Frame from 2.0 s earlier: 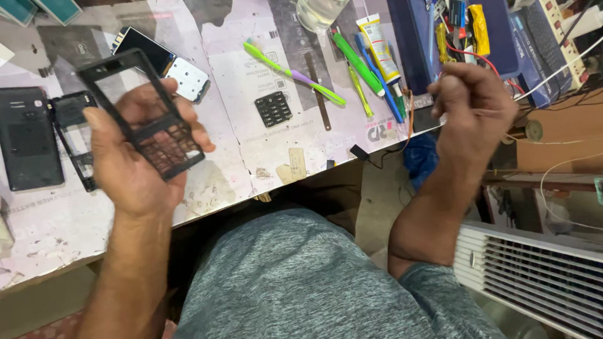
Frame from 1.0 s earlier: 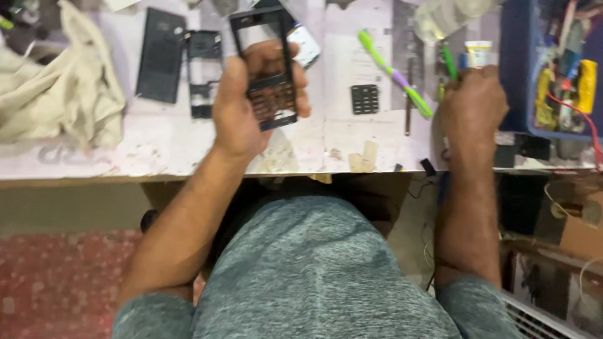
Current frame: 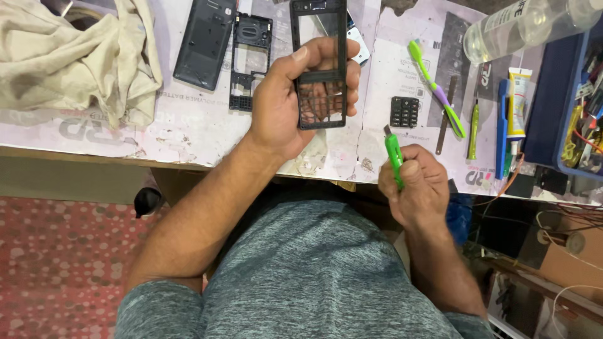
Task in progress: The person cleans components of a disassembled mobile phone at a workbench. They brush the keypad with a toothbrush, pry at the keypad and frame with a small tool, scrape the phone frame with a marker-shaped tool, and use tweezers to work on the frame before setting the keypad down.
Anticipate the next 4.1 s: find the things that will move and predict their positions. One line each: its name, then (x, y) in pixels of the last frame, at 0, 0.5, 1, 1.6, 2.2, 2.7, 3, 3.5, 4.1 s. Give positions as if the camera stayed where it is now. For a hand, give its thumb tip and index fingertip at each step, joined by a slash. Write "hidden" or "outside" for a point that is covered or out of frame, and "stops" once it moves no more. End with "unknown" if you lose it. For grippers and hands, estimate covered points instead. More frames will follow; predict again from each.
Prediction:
black phone front frame: (319, 64) (312, 63) (319, 80) (345, 129) (328, 139) stops
green utility knife: (395, 160) (517, 180) (392, 110) (415, 96) (415, 152) (415, 160) (413, 155) (412, 148) (408, 150)
left hand: (302, 52)/(353, 50) (322, 72)/(342, 49) (336, 100)/(349, 56) (351, 110)/(373, 107) (332, 122)/(350, 129) (334, 128)/(353, 139) (336, 128)/(355, 138) (337, 126)/(351, 141) (336, 125)/(348, 141)
right hand: (414, 165)/(391, 167) (470, 196)/(466, 137) (359, 102)/(394, 72) (386, 97)/(414, 62) (393, 134)/(408, 125) (390, 147)/(404, 136) (386, 141)/(400, 131) (388, 137)/(397, 127) (384, 139)/(395, 128)

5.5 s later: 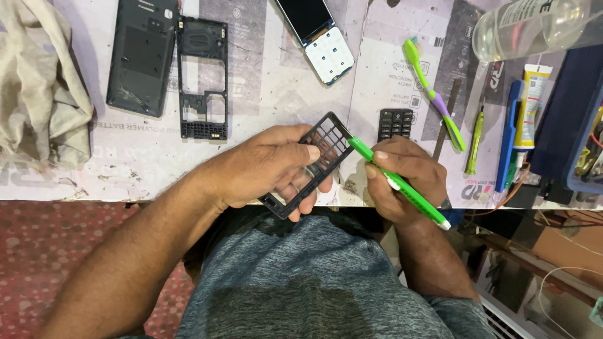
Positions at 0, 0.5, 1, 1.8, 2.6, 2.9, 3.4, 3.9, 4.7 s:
right hand: (368, 161)/(381, 157) (369, 159)/(384, 155) (366, 160)/(381, 156) (363, 160)/(377, 154) (364, 161)/(378, 157) (363, 161)/(377, 156) (364, 161)/(379, 156) (356, 163)/(370, 161) (363, 161)/(379, 157)

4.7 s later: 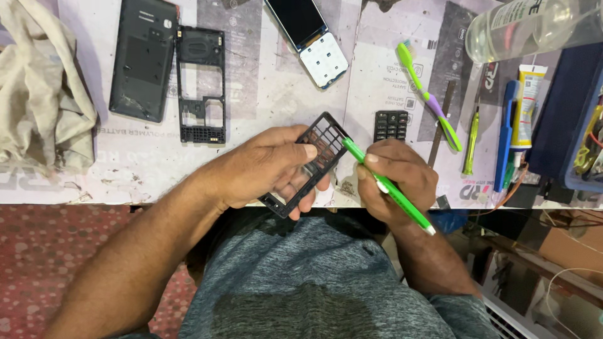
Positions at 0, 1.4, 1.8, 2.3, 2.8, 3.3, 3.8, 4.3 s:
black phone front frame: (303, 165) (303, 164) (315, 177) (314, 172) (306, 151) (321, 145) (319, 153) (325, 164)
green utility knife: (387, 185) (385, 184) (421, 198) (419, 209) (512, 271) (504, 182) (496, 145) hidden
small yellow-green screwdriver: (471, 140) (471, 140) (471, 140) (471, 140) (471, 140) (471, 140) (476, 132) (480, 125)
left hand: (312, 149)/(328, 162) (312, 146)/(330, 161) (317, 167)/(334, 173) (316, 165)/(336, 166) (292, 138)/(324, 133) (307, 173)/(321, 131) (332, 175)/(335, 135) (340, 185)/(346, 149)
right hand: (359, 162)/(374, 158) (361, 161)/(376, 156) (396, 180)/(418, 168) (385, 169)/(407, 158) (404, 171)/(422, 175) (489, 138)/(486, 129) (477, 133)/(494, 119) (475, 127)/(487, 123)

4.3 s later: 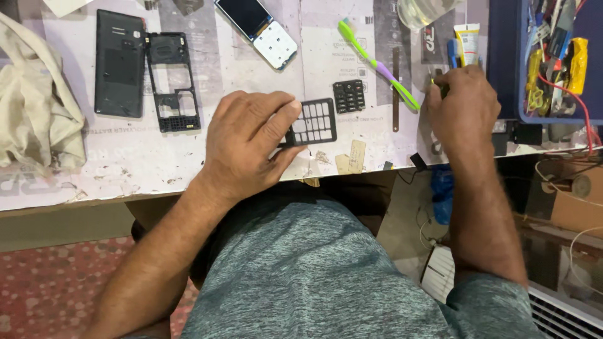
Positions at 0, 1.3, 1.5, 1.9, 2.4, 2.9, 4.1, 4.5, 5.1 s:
black phone front frame: (287, 125) (276, 122) (271, 97) (268, 139) (266, 135) (267, 134) (302, 128) (297, 136) (275, 126)
small yellow-green screwdriver: (434, 85) (361, 124) (333, 120) (322, 112) (321, 117) (315, 115) (345, 135) (351, 131) (430, 90)
left hand: (309, 147)/(299, 103) (300, 128)/(267, 86) (294, 130)/(256, 86) (271, 126)/(284, 114) (274, 127)/(282, 112) (275, 128)/(282, 114) (297, 145)/(308, 113) (303, 134)/(309, 117) (271, 114)/(293, 103)
right hand: (430, 88)/(440, 82) (369, 137)/(372, 125) (341, 132)/(341, 120) (325, 120)/(325, 110) (329, 128)/(330, 117) (323, 126)/(323, 115) (359, 139)/(347, 137) (358, 142)/(359, 141) (432, 103)/(439, 89)

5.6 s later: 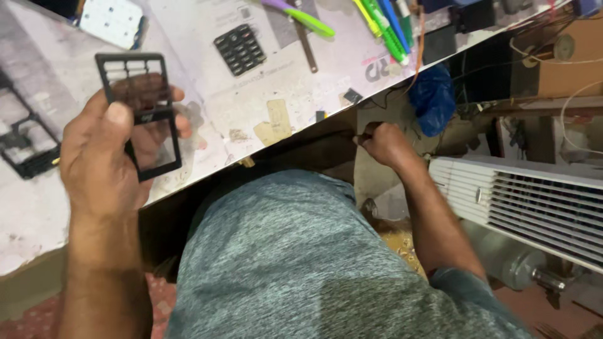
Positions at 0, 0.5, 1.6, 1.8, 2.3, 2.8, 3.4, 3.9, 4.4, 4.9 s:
black phone front frame: (139, 115) (144, 120) (173, 157) (173, 156) (184, 165) (163, 158) (192, 162) (193, 158) (204, 146) (232, 145)
pen-shaped tool with orange wire: hidden (427, 34) (213, 34) (203, 34) (254, 56) (294, 79) (280, 149) (281, 153) (291, 120) (298, 88)
left hand: (115, 109)/(154, 95) (117, 107)/(156, 89) (183, 177)/(201, 128) (181, 174)/(203, 130) (187, 187)/(221, 144) (152, 159)/(194, 129) (177, 163)/(218, 138) (184, 159)/(218, 136) (225, 170)/(183, 113) (268, 163)/(189, 108)
right hand: (353, 142)/(362, 141) (436, 29)/(443, 23) (246, 119)/(228, 67) (230, 122)/(220, 83) (239, 115)/(229, 104) (253, 91)/(262, 74) (229, 119)/(239, 117) (224, 118)/(234, 120) (242, 105)/(257, 92) (271, 77)/(277, 77)

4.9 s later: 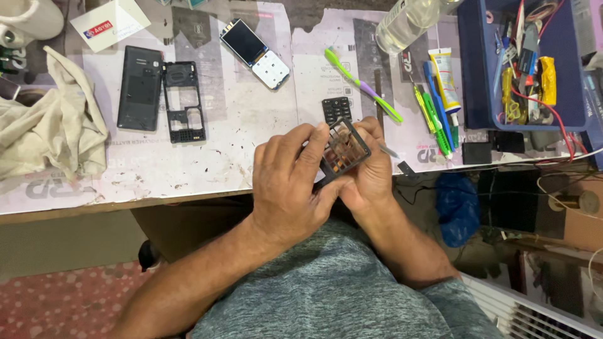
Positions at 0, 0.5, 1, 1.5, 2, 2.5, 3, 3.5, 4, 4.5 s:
black phone front frame: (332, 158) (335, 152) (321, 160) (319, 162) (316, 159) (313, 169) (300, 166) (305, 177) (306, 174) (305, 172)
pen-shaped tool with orange wire: (375, 143) (378, 136) (390, 168) (394, 168) (380, 166) (375, 155) (409, 158) (380, 171) (361, 181) (350, 177)
left hand: (346, 181)/(323, 124) (348, 170)/(322, 117) (309, 144)/(342, 149) (306, 149)/(340, 149) (323, 158)/(340, 148) (321, 168)/(328, 144) (308, 155)/(310, 141) (310, 167)/(327, 150) (313, 165)/(327, 151) (313, 161)/(327, 148)
right hand: (360, 130)/(361, 132) (362, 125)/(364, 131) (360, 140)/(380, 139) (363, 137)/(384, 137) (350, 133)/(369, 136) (342, 136)/(358, 131) (372, 145)/(387, 139) (341, 142)/(355, 140) (332, 149)/(347, 149) (326, 151)/(338, 147)

